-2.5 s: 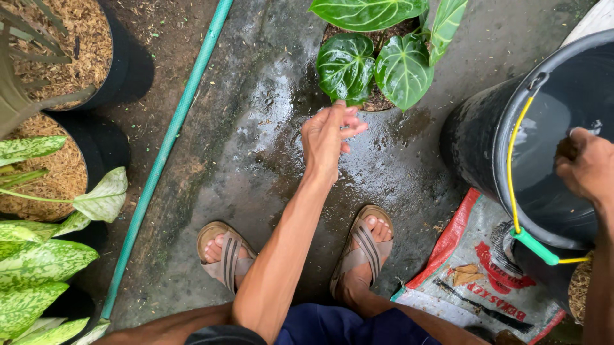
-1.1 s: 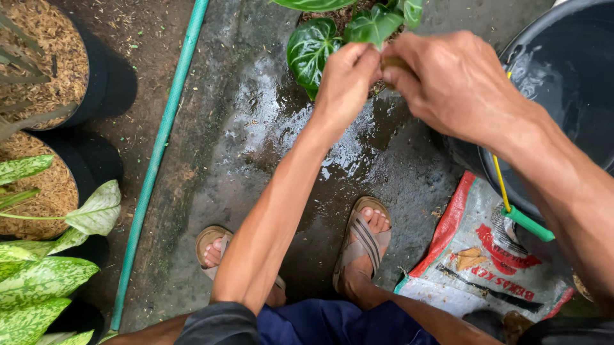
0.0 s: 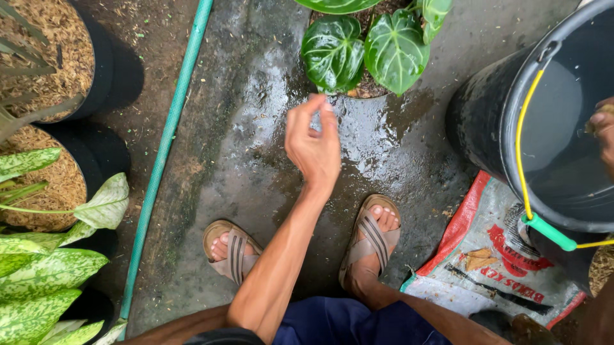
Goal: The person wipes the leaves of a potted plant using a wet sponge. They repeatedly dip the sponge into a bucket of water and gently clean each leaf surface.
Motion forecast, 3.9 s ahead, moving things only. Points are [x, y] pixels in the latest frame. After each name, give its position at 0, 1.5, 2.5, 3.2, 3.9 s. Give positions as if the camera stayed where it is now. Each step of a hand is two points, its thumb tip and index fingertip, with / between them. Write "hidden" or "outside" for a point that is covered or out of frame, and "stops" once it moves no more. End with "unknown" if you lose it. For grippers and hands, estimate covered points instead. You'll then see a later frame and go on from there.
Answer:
yellow-brown sponge: [601, 119] [580, 121] [387, 52] [364, 43] [342, 34]
left hand: [327, 102]/[322, 91] [348, 59]/[340, 39] [361, 31]/[356, 20] [351, 26]/[354, 19] [344, 25]/outside
right hand: [569, 136]/[575, 126] [557, 125]/[567, 109] [386, 64]/[378, 44] [406, 92]/[399, 77] [345, 35]/[341, 20]

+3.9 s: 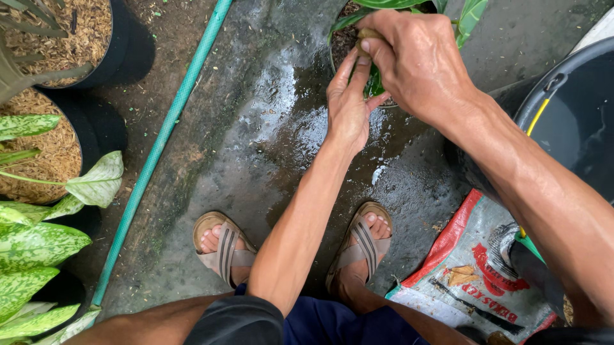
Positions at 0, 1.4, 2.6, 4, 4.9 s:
yellow-brown sponge: [367, 40] [360, 86] [414, 161] [555, 152] outside
left hand: [371, 32]/[376, 8] [350, 78]/[347, 80] [360, 110]/[373, 118] [419, 62]/[408, 23] [412, 56]/[423, 45]
right hand: [371, 41]/[368, 27] [371, 90]/[366, 78] [403, 161]/[405, 145] [560, 169]/[549, 155] outside/[591, 127]

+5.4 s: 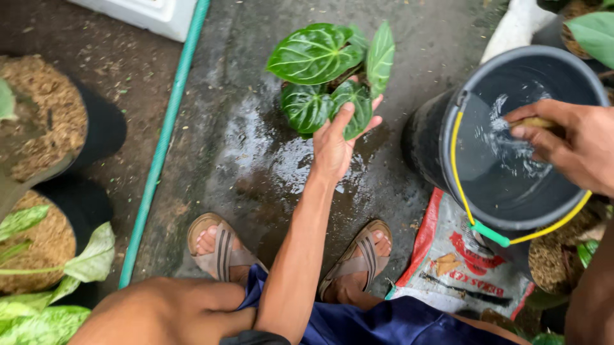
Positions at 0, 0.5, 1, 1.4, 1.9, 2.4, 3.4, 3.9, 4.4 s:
yellow-brown sponge: [535, 125] [385, 137] [349, 101] [361, 89] [345, 106] [339, 134] [358, 96] [349, 114] hidden
left hand: [350, 104]/[354, 81] [355, 107]/[352, 86] [357, 117]/[357, 100] [355, 117]/[355, 100] [343, 117]/[348, 81] [307, 104]/[347, 80] [311, 107]/[334, 102] [307, 104]/[347, 86] [313, 106]/[347, 100]
right hand: [519, 136]/[511, 123] [386, 149]/[367, 136] [359, 104]/[357, 87] [368, 90]/[369, 77] [357, 107]/[358, 101] [355, 146]/[345, 132] [368, 107]/[366, 88] [370, 126]/[355, 110] [364, 141]/[349, 123]

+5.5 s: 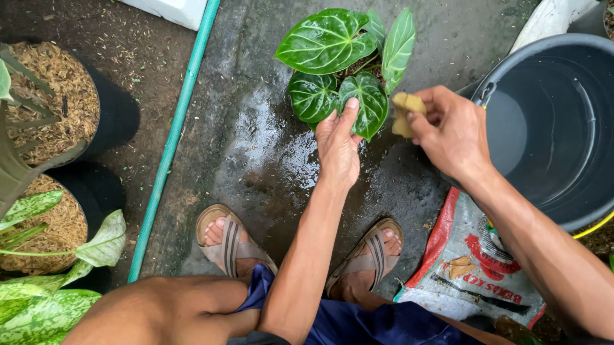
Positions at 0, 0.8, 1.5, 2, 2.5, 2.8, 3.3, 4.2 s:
yellow-brown sponge: [407, 113] [389, 112] [395, 114] [379, 141] [419, 100] [397, 114] [390, 125] [388, 114]
left hand: [353, 102]/[353, 95] [364, 97]/[363, 93] [373, 93]/[353, 92] [370, 93]/[363, 94] [363, 99]/[363, 92] [360, 99]/[360, 92] [380, 106]/[377, 100] [370, 114]/[368, 108]
right hand: [415, 115]/[415, 103] [391, 99]/[380, 94] [400, 117]/[393, 105] [382, 151]/[387, 138] [420, 111]/[425, 91] [402, 112]/[398, 96] [398, 122]/[392, 108] [394, 111]/[386, 101]

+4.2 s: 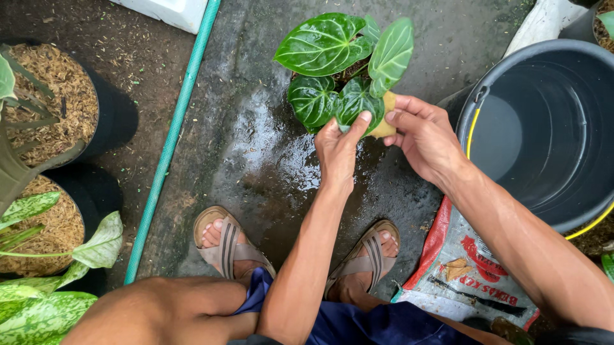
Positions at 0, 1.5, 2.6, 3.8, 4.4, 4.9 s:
yellow-brown sponge: [385, 116] [347, 158] [356, 111] [367, 125] [367, 170] [395, 154]
left hand: [366, 116]/[365, 110] [342, 156]/[336, 144] [358, 121]/[351, 96] [367, 134]/[360, 106] [355, 168]/[357, 154] [367, 145]/[386, 111]
right hand: [391, 113]/[382, 103] [385, 156]/[371, 127] [384, 120]/[366, 88] [380, 123]/[361, 86] [382, 175]/[393, 143] [399, 150]/[396, 146]

